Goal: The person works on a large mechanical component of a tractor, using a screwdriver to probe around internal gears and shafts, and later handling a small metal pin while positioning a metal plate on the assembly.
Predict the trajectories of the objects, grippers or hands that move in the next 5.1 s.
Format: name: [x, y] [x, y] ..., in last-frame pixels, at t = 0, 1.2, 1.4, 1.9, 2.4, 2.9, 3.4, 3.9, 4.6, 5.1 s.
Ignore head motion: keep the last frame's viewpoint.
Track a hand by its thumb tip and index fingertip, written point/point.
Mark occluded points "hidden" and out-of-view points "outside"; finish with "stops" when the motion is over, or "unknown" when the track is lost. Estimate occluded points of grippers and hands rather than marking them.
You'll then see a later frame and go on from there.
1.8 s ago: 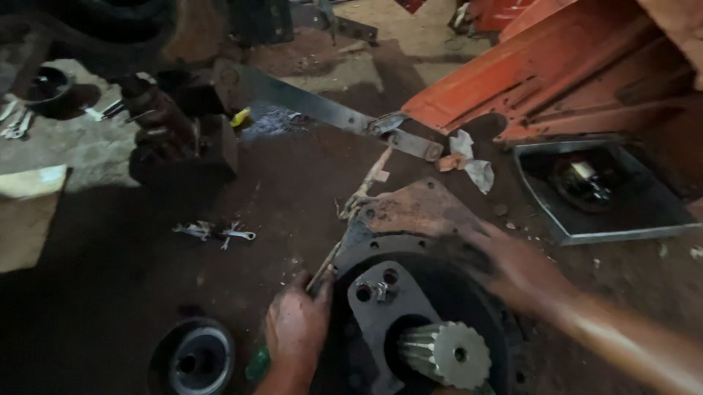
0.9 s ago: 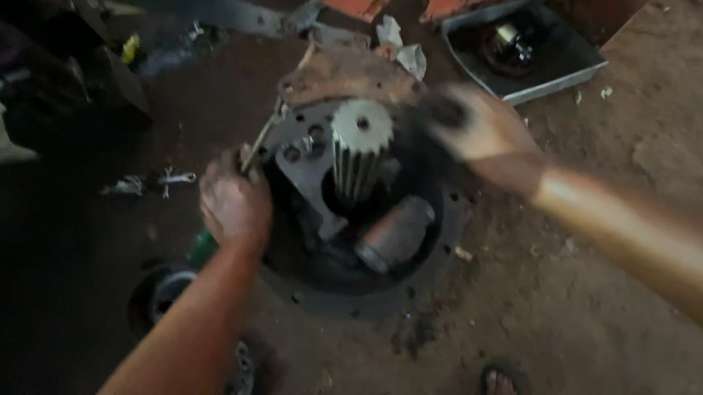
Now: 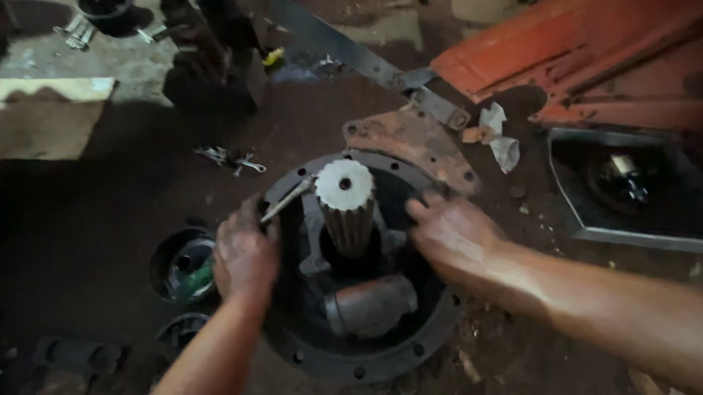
green-handled screwdriver: [250, 233] [252, 245] [247, 245] [248, 244] [249, 247] [250, 248] [253, 243] [266, 243] [259, 257] [252, 259]
dark greasy rag: [426, 208] [460, 233] [439, 226] [424, 240] [428, 260] [462, 258] [483, 288] [456, 239] [426, 184] [321, 185]
left hand: [275, 218]/[255, 197] [272, 218]/[252, 206] [274, 220]/[253, 204] [276, 218]/[254, 204] [276, 222]/[253, 206] [275, 219]/[254, 207] [279, 217]/[256, 204] [287, 224]/[263, 211] [283, 232]/[258, 217] [288, 229]/[261, 220]
right hand: [437, 247]/[439, 243] [460, 257]/[439, 226] [454, 244]/[435, 229] [438, 277]/[428, 258] [431, 299]/[424, 278] [463, 283]/[449, 256] [398, 312]/[388, 274] [480, 279]/[473, 243] [424, 221]/[414, 190] [332, 212]/[318, 187]

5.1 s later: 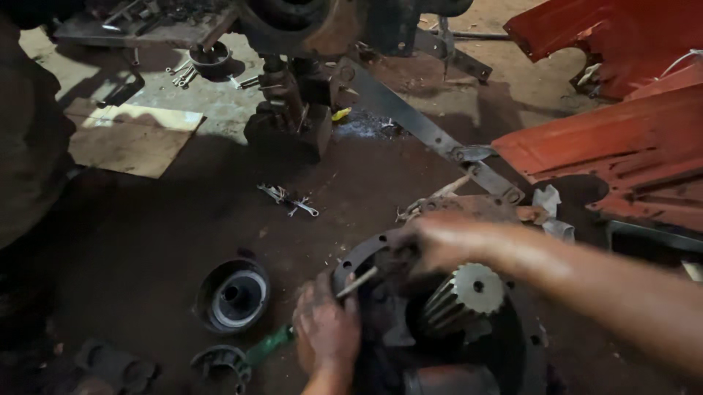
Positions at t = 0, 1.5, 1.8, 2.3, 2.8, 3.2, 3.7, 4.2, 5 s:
dark greasy rag: [400, 257] [460, 277] [483, 283] [457, 269] [463, 284] [464, 283] [471, 302] [487, 362] [533, 357]
left hand: [352, 290]/[327, 275] [351, 286]/[328, 281] [348, 292]/[337, 263] [347, 289]/[330, 260] [343, 292]/[328, 264] stops
right hand: [410, 285]/[394, 257] [477, 302]/[462, 288] [492, 313]/[476, 279] [474, 303]/[453, 261] [473, 320]/[456, 275] [479, 316]/[462, 280] [489, 315]/[489, 316] [495, 390]/outside [547, 385]/[529, 371]

